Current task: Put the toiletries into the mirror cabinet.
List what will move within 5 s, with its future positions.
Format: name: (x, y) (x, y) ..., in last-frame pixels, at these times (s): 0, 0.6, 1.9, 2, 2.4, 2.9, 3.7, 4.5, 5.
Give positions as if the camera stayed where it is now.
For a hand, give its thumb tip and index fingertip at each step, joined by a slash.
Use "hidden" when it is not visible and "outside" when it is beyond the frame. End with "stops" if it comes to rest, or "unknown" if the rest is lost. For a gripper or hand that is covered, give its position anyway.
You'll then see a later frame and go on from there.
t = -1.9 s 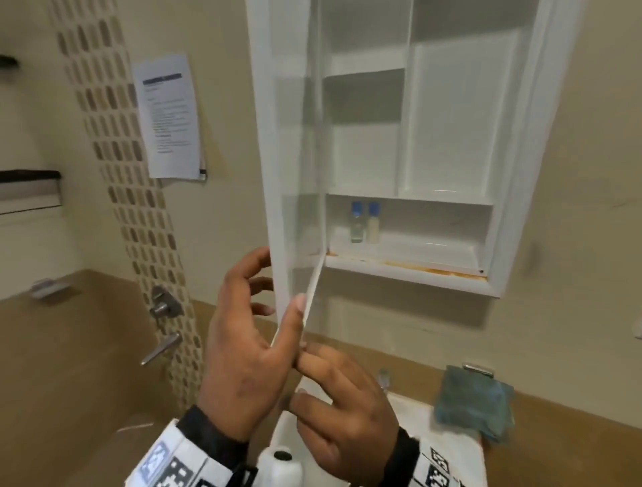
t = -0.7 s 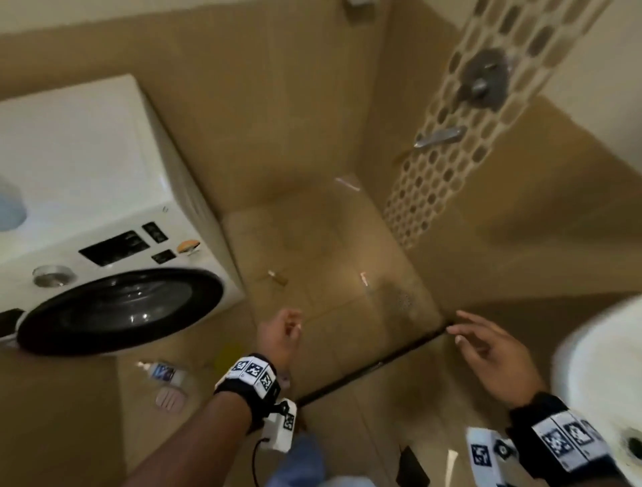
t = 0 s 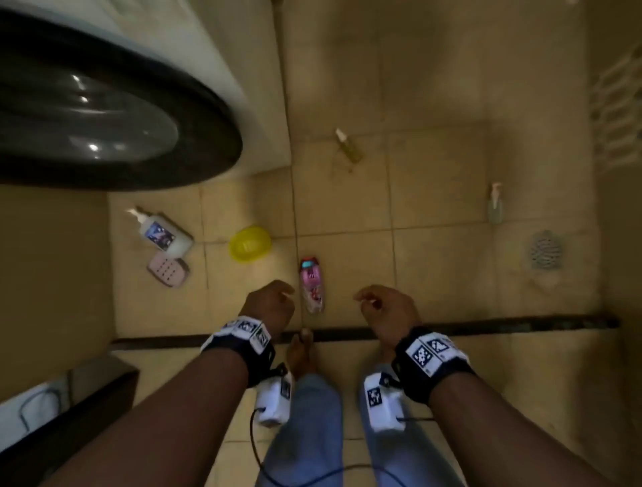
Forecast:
purple Fiama shower gel bottle: (312, 284) (318, 283) (311, 253) (303, 244) (298, 251) (303, 257) hidden hidden hidden
small yellow spray bottle: (348, 147) (348, 147) (348, 147) (348, 147) (345, 156) (355, 237) hidden hidden hidden
left hand: (287, 302)/(290, 294) (328, 293)/(313, 288) (318, 259)/(308, 252) (313, 248)/(301, 244) (307, 257)/(294, 250) (314, 261)/(300, 254) unknown
right hand: (363, 307)/(353, 302) (374, 293)/(368, 294) (337, 229)/(341, 230) (346, 192)/(352, 183) (346, 162)/(339, 146) (348, 244)/(357, 231) unknown

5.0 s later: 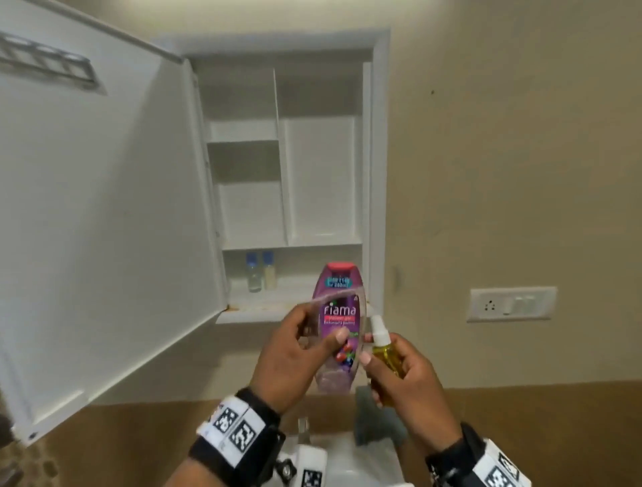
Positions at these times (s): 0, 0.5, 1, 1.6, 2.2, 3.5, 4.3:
purple Fiama shower gel bottle: (339, 325) (320, 191) (333, 196) stops
small yellow spray bottle: (386, 353) (358, 319) (369, 298) (368, 300) (291, 287) (234, 220) (235, 223)
left hand: (347, 333)/(333, 307) (331, 196)/(318, 180) (339, 198)/(327, 186) (335, 221)/(310, 196) (286, 259)/(285, 248) (215, 269)/(219, 256) (192, 378)/(193, 365)
right hand: (363, 353)/(365, 338) (347, 322)/(347, 314) (358, 303)/(357, 296) (355, 300)/(354, 293) (301, 263)/(273, 286) (230, 217)/(249, 206) (227, 333)/(220, 332)

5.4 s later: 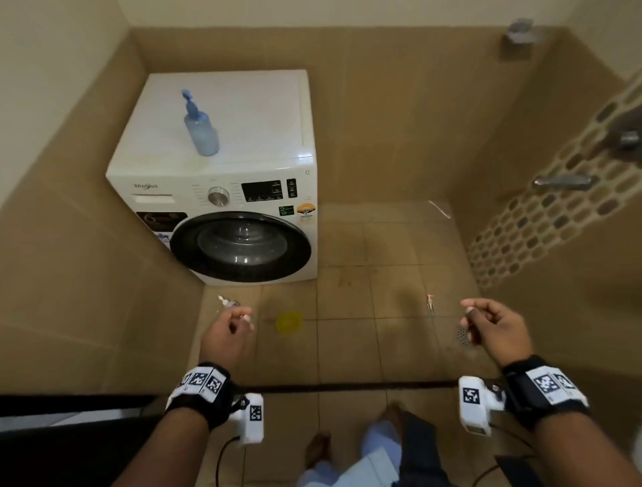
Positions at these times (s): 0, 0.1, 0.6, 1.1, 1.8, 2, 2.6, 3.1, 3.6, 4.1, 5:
small clear bottle with pink pump: (430, 302) (430, 302) (430, 302) (430, 302) (430, 302) (430, 302) (423, 281) (438, 204) (421, 193) (418, 219) (421, 192)
left hand: (247, 319)/(253, 315) (239, 329)/(245, 326) (318, 262)/(322, 261) (359, 220)/(364, 218) (394, 251)/(401, 249) (393, 273)/(399, 272) (406, 270)/(408, 268) (445, 204)/(441, 211) (431, 192)/(422, 201) (426, 218)/(423, 220) (430, 193)/(425, 195)
right hand: (471, 309)/(463, 307) (461, 309)/(453, 308) (457, 262)/(450, 262) (486, 261)/(479, 260) (452, 296)/(453, 298) (438, 300)/(439, 302) (415, 283)/(420, 285) (442, 212)/(442, 207) (447, 229)/(447, 231) (437, 213)/(440, 207) (431, 206)/(428, 205)

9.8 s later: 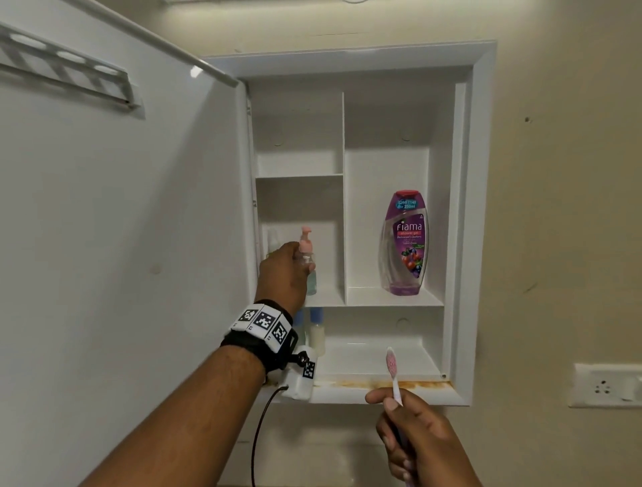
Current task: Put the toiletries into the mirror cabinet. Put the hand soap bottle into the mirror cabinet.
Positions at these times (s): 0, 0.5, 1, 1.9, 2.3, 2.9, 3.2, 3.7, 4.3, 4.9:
pink and purple toothbrush: (400, 420) (392, 423) (388, 375) (195, 70) outside outside (33, 38) (93, 160) (83, 159) (78, 201)
left hand: (309, 260)/(306, 251) (301, 271)/(289, 241) (349, 301)/(351, 287) (222, 142)/(223, 136) (3, 46)/outside (13, 42)/outside (19, 45)/outside (6, 43)/outside (10, 47)/outside outside
right hand: (385, 401)/(366, 407) (377, 405)/(357, 410) (389, 348)/(361, 348) outside outside outside outside outside (83, 39)/(47, 15) outside

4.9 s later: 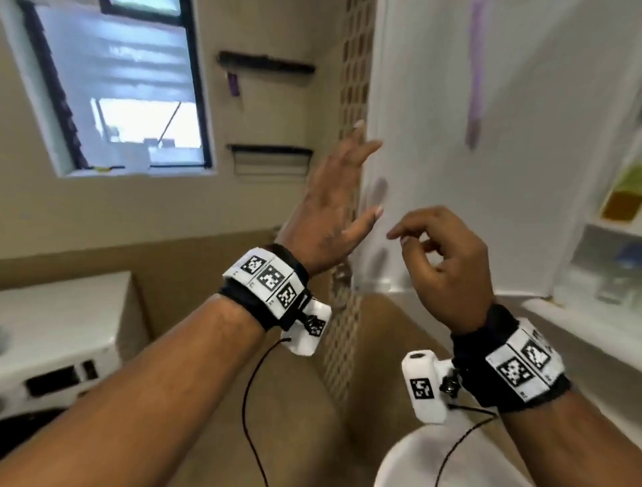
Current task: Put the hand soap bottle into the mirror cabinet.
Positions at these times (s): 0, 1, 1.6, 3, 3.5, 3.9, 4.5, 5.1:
left hand: (381, 209)/(372, 145) outside outside outside outside outside outside outside
right hand: (409, 238)/(394, 238) outside (171, 447)/(158, 452) outside outside outside outside outside

